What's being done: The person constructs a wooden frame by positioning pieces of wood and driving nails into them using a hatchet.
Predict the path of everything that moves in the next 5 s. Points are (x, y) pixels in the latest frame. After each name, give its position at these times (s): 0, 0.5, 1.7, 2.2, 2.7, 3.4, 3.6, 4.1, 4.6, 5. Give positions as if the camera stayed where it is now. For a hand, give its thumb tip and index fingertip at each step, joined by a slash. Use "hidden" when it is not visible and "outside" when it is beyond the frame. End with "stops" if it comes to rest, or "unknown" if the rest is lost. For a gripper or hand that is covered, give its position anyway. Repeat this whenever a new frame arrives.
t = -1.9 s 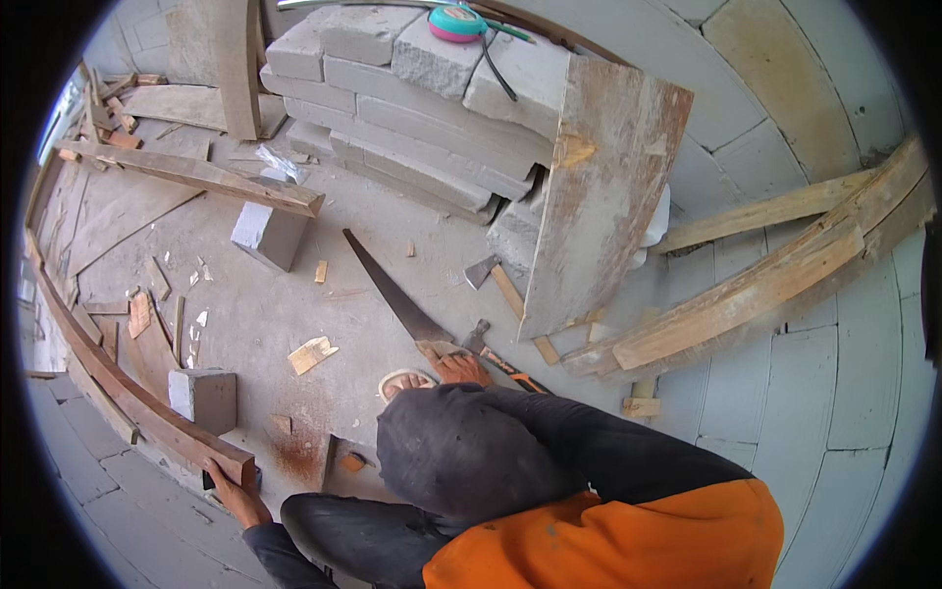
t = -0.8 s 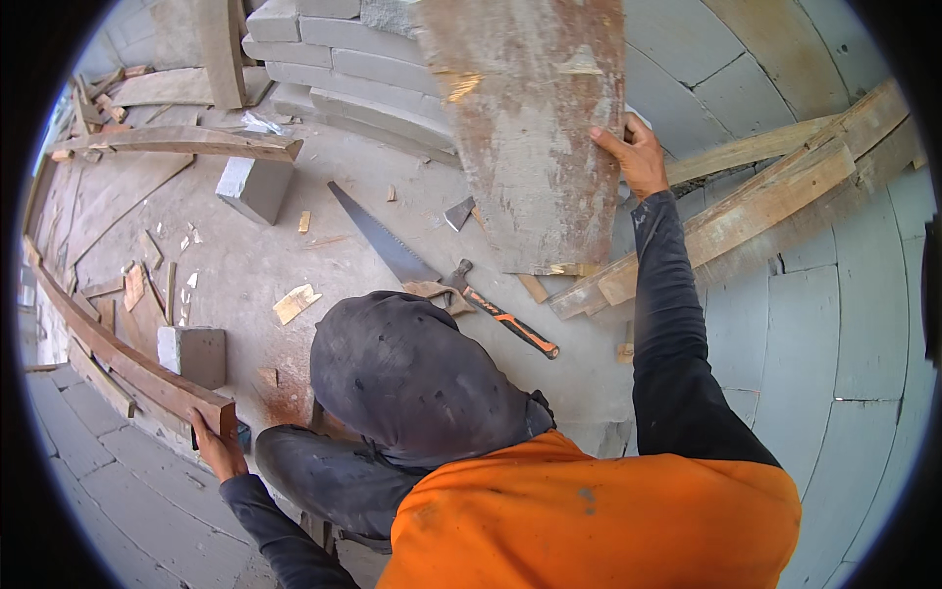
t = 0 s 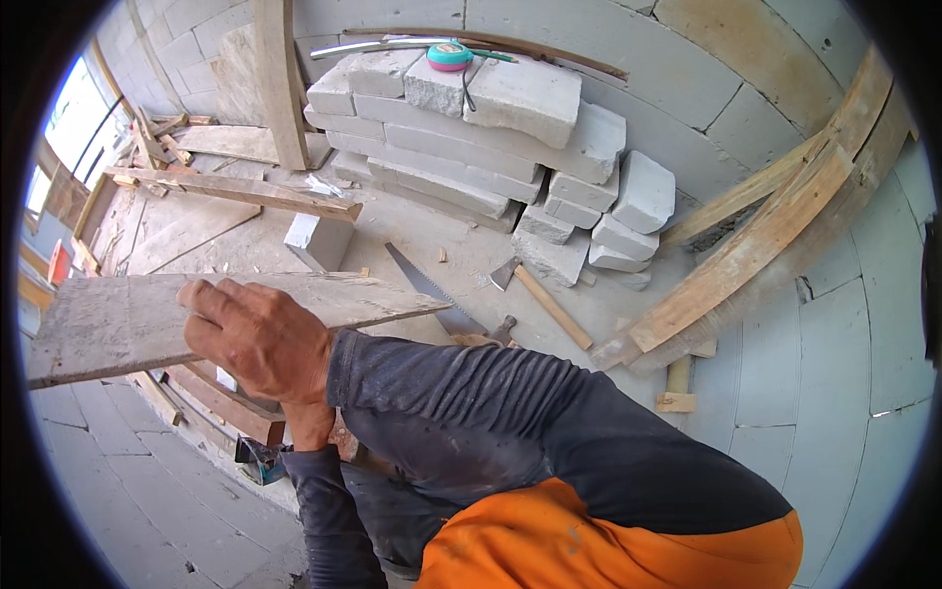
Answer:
weathered wooden board: (221, 317) (180, 266) (192, 319) (174, 384) (159, 378) (180, 326) (196, 281) (286, 247) (359, 233) (379, 251)
left hand: (339, 371)/(302, 335) (273, 324)/(238, 303) (169, 341)/(184, 318) (155, 356)/(167, 333) (168, 366)/(182, 336) (176, 366)/(190, 338) (167, 350)/(181, 331) (163, 339)/(193, 324) (264, 354)/(279, 308) (312, 416)/(326, 380)
right hand: (210, 345)/(201, 324) (137, 349)/(118, 315) (148, 294)/(164, 291) (105, 384)/(107, 370) (141, 421)/(134, 397) (150, 338)/(149, 308) (183, 220)/(186, 204) (326, 135)/(317, 138) (382, 122)/(355, 131) (377, 159)/(347, 167)

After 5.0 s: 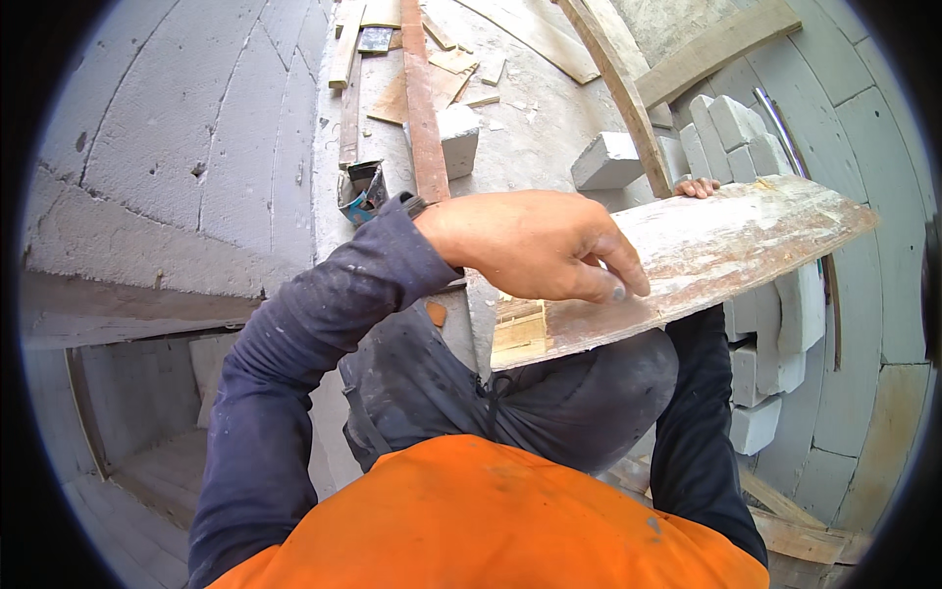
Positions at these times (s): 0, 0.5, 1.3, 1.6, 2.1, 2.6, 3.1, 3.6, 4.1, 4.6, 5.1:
weathered wooden board: (692, 258) (646, 133) (537, 162) (558, 205) (545, 220) (546, 211) (554, 210) (570, 211) (561, 211) (554, 207) (537, 205)
left hand: (609, 293)/(637, 287) (317, 1)/outside (413, 178)/(410, 135) (433, 243)/(426, 235) (423, 252)/(416, 250) (420, 232)/(409, 217) (401, 219)/(392, 224) (400, 219)/(393, 223) (412, 224)/(408, 226) (427, 222)/(425, 220) (430, 217)/(436, 217)
right hand: (735, 210)/(720, 184) (759, 113)/(739, 97) (628, 165)/(625, 155) (598, 182)/(598, 175) (564, 212)/(555, 203) (554, 208)/(545, 195) (559, 203)/(575, 180) (686, 188)/(691, 193) (689, 199)/(710, 217) (483, 213)/(481, 171) (458, 219)/(438, 180)

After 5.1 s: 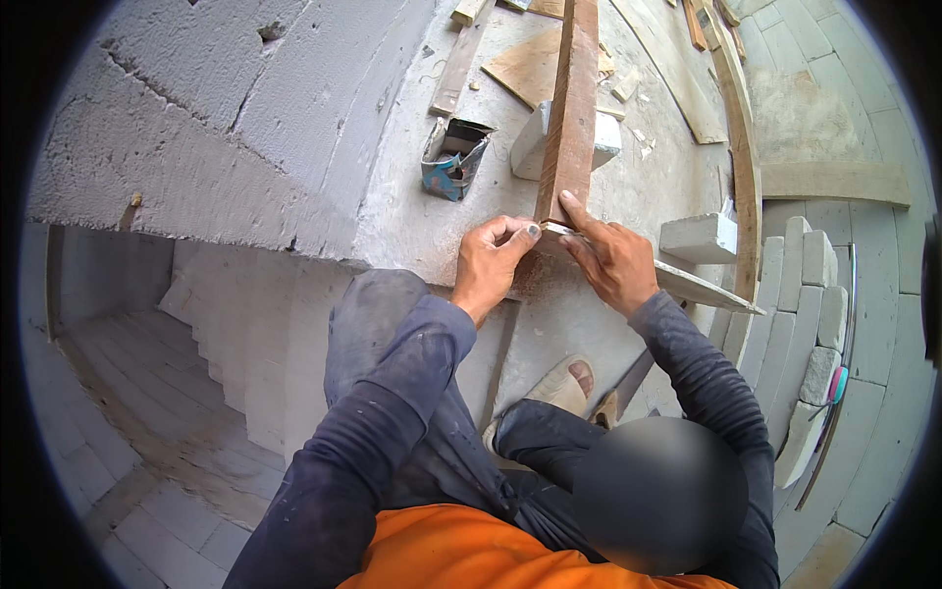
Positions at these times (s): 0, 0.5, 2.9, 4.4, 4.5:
left hand: (533, 228)/(534, 226) (540, 207)/(554, 223) (544, 220)/(522, 188) (534, 233)/(534, 221) (533, 233)/(533, 221)
right hand: (564, 244)/(565, 192) (564, 242)/(572, 188) (571, 249)/(576, 206) (574, 246)/(576, 217) (574, 247)/(576, 217)

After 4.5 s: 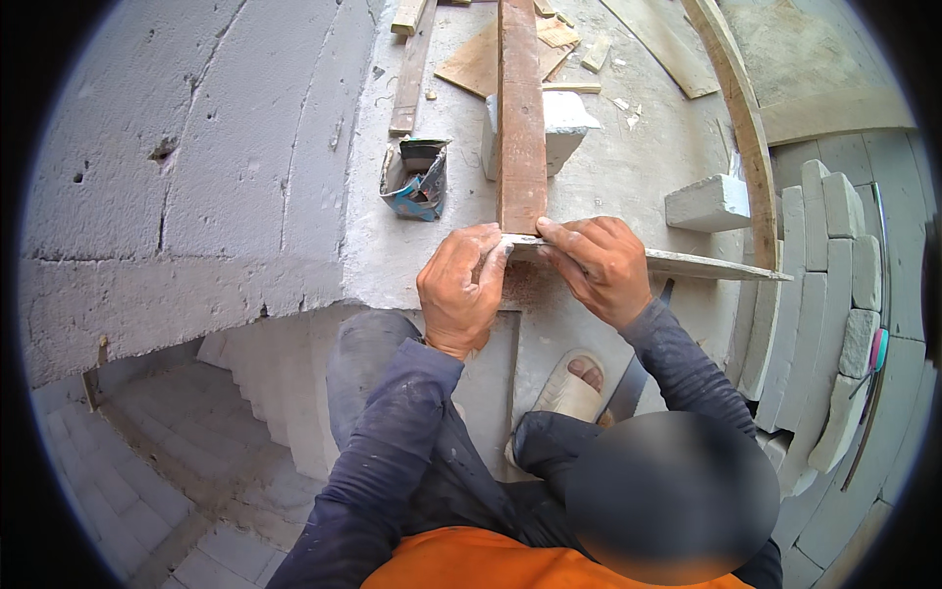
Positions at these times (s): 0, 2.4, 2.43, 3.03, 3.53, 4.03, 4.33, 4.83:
weathered wooden board: (655, 262) (630, 256) (633, 257) (629, 259) (632, 257) (644, 260) (640, 260) (636, 258)
blue carton of nails: (415, 180) (609, 314) (611, 314) (597, 316) (604, 313) (612, 320) (620, 323) (657, 305)
left hand: (500, 249)/(496, 237) (479, 245)/(475, 235) (475, 244)/(470, 233) (473, 244)/(471, 233) (491, 246)/(487, 236) (495, 246)/(492, 236) (493, 246)/(492, 234) (482, 241)/(479, 230)
right hand: (551, 254)/(542, 223) (605, 356)/(608, 347) (600, 357)/(604, 344) (608, 322)/(609, 318) (615, 313)/(618, 309) (628, 326)/(632, 318) (629, 333)/(632, 320) (670, 319)/(672, 315)

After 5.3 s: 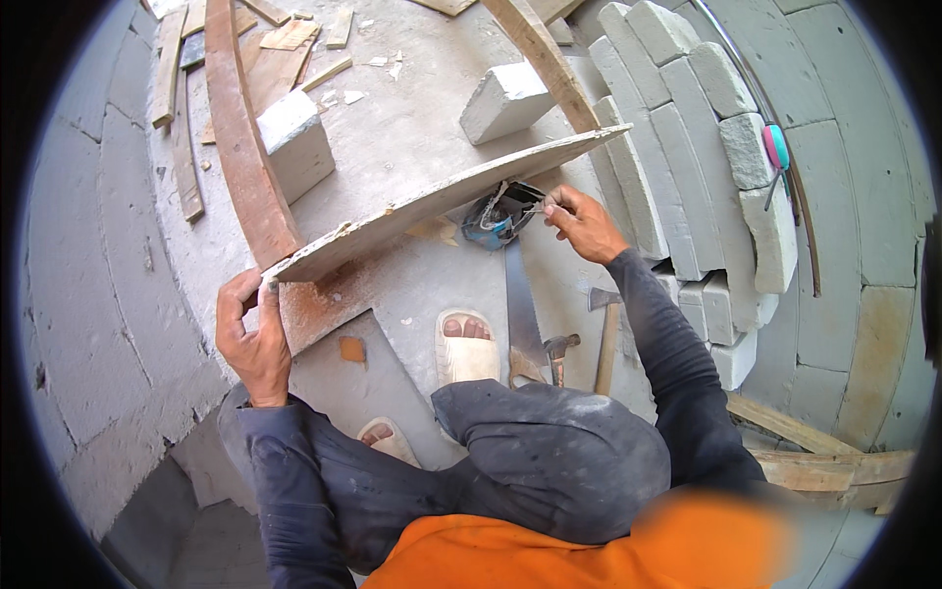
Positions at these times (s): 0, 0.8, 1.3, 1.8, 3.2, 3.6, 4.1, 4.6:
wooden-handled hatchet: (608, 339) (608, 339) (608, 339) (608, 339) (607, 327) (618, 315) (401, 309) (363, 314)
steel nail: (539, 209) (343, 313) (285, 288) stops
left hand: (266, 283)/(261, 276) (275, 282)/(255, 277) (278, 278)/(278, 282) (278, 274)/(296, 283) (262, 287)/(271, 283) (266, 291)/(276, 287) (281, 280)/(292, 277) (285, 275)/(301, 273)
right hand: (547, 211)/(548, 211) (348, 298)/(351, 290) (303, 286)/(316, 274) (304, 285)/(318, 272) (596, 335)/(621, 328) (610, 334)/(627, 335) (442, 308)/(422, 265) (416, 308)/(388, 266)

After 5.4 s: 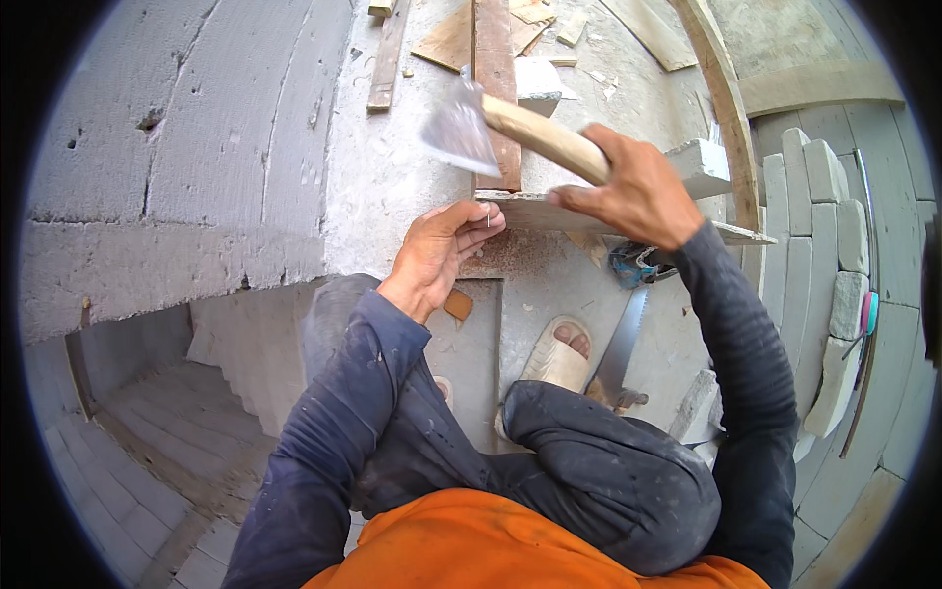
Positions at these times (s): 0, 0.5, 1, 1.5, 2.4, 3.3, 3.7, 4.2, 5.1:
wooden-handled hatchet: (537, 135) (477, 134) (483, 133) (487, 131) (493, 137) (573, 252) (571, 259) (568, 312) (566, 235)
left hand: (478, 206)/(488, 207) (469, 200)/(479, 208) (477, 179)/(491, 172) (473, 228)/(464, 133) (498, 207)/(496, 132) (500, 214)/(499, 131) (498, 216)/(500, 131) (498, 213)/(499, 132) (490, 208)/(496, 129)
right hand: (558, 203)/(579, 153) (513, 204)/(529, 129) (517, 205)/(544, 123) (516, 206)/(544, 121) (517, 201)/(551, 143) (579, 281)/(615, 239) (579, 288)/(619, 245) (579, 324)/(606, 264) (577, 265)/(624, 225)

